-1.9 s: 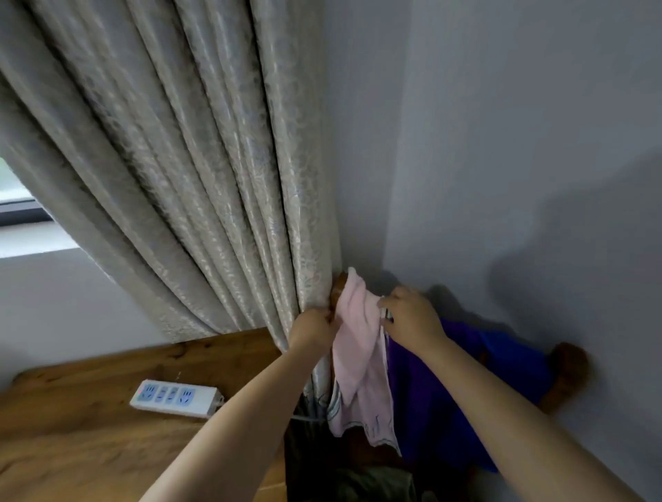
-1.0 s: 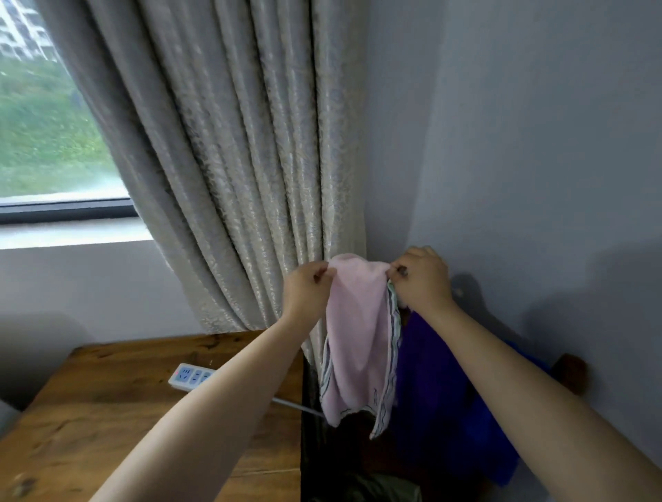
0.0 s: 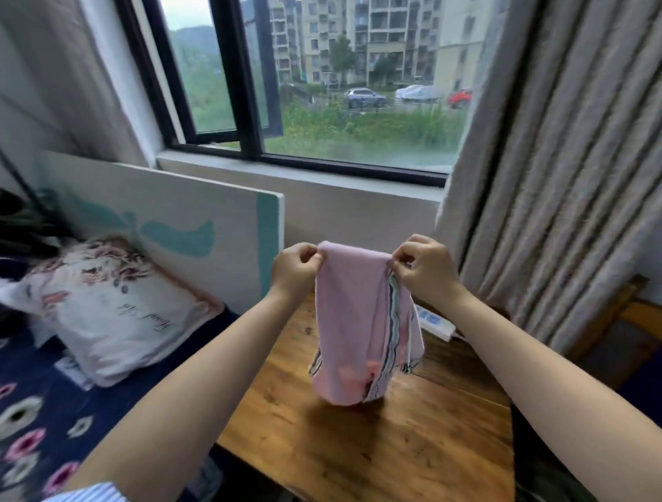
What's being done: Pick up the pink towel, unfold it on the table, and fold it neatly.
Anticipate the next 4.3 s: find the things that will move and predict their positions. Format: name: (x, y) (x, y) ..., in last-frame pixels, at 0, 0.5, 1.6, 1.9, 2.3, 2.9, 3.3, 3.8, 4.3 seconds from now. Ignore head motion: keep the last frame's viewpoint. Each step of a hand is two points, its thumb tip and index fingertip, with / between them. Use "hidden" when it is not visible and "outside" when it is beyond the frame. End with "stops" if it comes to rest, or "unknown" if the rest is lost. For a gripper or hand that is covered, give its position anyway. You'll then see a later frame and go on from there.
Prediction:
pink towel with striped edges: (358, 323) (323, 362) (347, 404) (341, 393) (348, 409) (338, 394) (349, 325) (351, 312) (354, 321)
left hand: (322, 250)/(323, 256) (307, 289)/(309, 294) (319, 347)/(316, 359) (279, 333)/(281, 339) (287, 366)/(279, 372) (292, 321)/(295, 327) (284, 251)/(286, 252) (287, 261)/(280, 262) (291, 253)/(289, 262)
right hand: (396, 259)/(393, 261) (355, 300)/(353, 302) (375, 359)/(372, 360) (412, 366)/(416, 367) (389, 415)/(409, 416) (401, 373)/(398, 374) (413, 279)/(408, 275) (407, 287)/(399, 286) (408, 289)/(417, 291)

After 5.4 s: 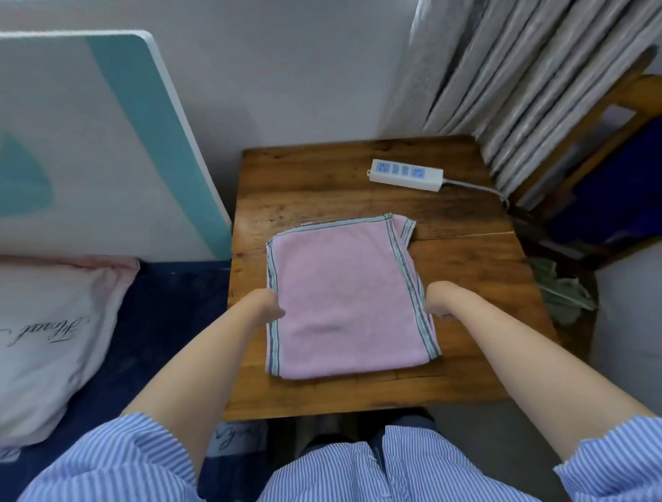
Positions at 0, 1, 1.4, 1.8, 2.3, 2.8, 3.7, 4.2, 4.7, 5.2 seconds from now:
pink towel with striped edges: (346, 298) (345, 282) (353, 286) (354, 303) (354, 301) (351, 291) (353, 291) (353, 284) (355, 304) (349, 305)
left hand: (282, 310)/(271, 310) (282, 233)/(283, 231) (296, 259)/(299, 254) (299, 298)/(301, 290) (301, 262)/(292, 252) (272, 258)/(277, 246) (289, 236)/(289, 236) (278, 222)/(273, 224) (262, 284)/(272, 278) (264, 304)/(270, 294)
right hand: (434, 306)/(440, 316) (386, 216)/(379, 205) (396, 227)/(391, 232) (411, 284)/(409, 277) (399, 262)/(404, 261) (406, 236)/(405, 240) (414, 227)/(412, 229) (422, 204)/(424, 205) (415, 251)/(413, 256) (379, 219)/(374, 218)

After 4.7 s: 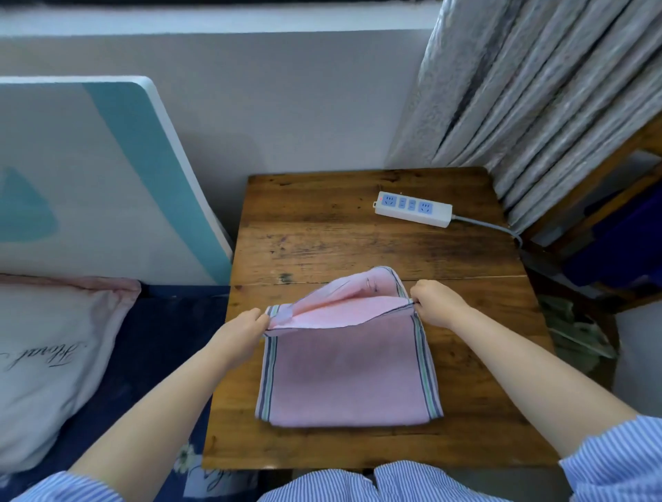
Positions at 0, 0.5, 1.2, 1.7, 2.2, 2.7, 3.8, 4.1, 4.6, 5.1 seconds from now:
pink towel with striped edges: (350, 357) (346, 357) (345, 351) (345, 340) (358, 175) (353, 258) (341, 325) (342, 333) stops
left hand: (254, 331)/(264, 322) (255, 350)/(263, 337) (251, 335)/(256, 338) (246, 291)/(250, 282) (219, 158)/(225, 153) (222, 164)/(225, 160) (248, 397)/(257, 396) (253, 420)/(264, 415) (302, 308)/(298, 304) (297, 271)/(282, 256)
right hand: (416, 302)/(415, 306) (380, 261)/(375, 258) (375, 262)/(375, 261) (414, 248)/(416, 248) (496, 146)/(484, 142) (485, 156)/(471, 151) (457, 435)/(444, 422) (430, 413)/(423, 405) (410, 265)/(417, 260) (408, 248)/(407, 243)

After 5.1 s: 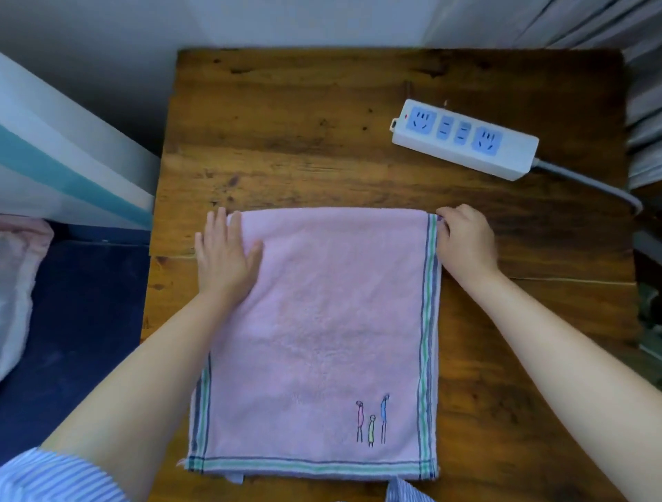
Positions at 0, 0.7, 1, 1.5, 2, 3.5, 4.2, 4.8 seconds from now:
pink towel with striped edges: (323, 340) (324, 288) (321, 327) (322, 361) (326, 350) (322, 343) (325, 337) (287, 377)
left hand: (254, 238)/(232, 209) (207, 169)/(190, 169) (163, 251)/(168, 247) (181, 396)/(185, 411) (179, 429)/(193, 421) (317, 377)/(303, 336) (335, 366)/(314, 317) (253, 378)/(242, 338)
right hand: (442, 216)/(441, 203) (454, 157)/(451, 151) (491, 241)/(482, 245) (491, 410)/(474, 409) (476, 433)/(473, 426) (395, 397)/(407, 330) (424, 382)/(446, 372) (353, 406)/(349, 383)

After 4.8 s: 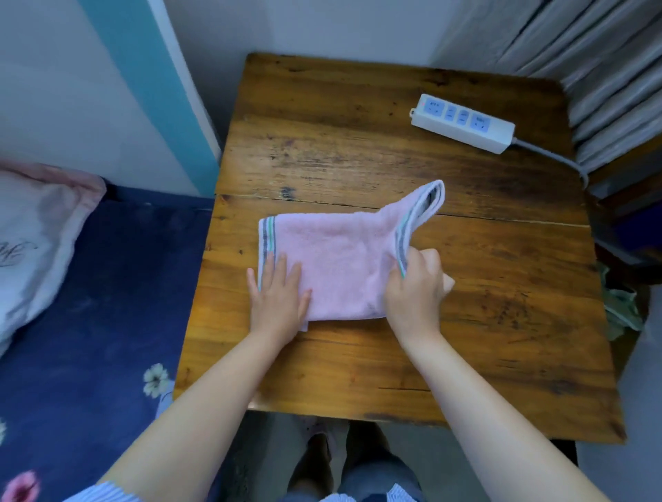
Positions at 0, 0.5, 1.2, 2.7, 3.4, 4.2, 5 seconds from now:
pink towel with striped edges: (346, 261) (310, 258) (305, 262) (305, 262) (303, 261) outside hidden
left hand: (307, 283)/(296, 255) (212, 330)/(208, 313) (272, 283)/(258, 270) (294, 342)/(288, 303) (305, 325)/(290, 279) outside unknown
right hand: (405, 265)/(396, 263) (274, 307)/(274, 291) (323, 234)/(326, 210) (345, 302)/(329, 294) (371, 324)/(352, 310) outside unknown

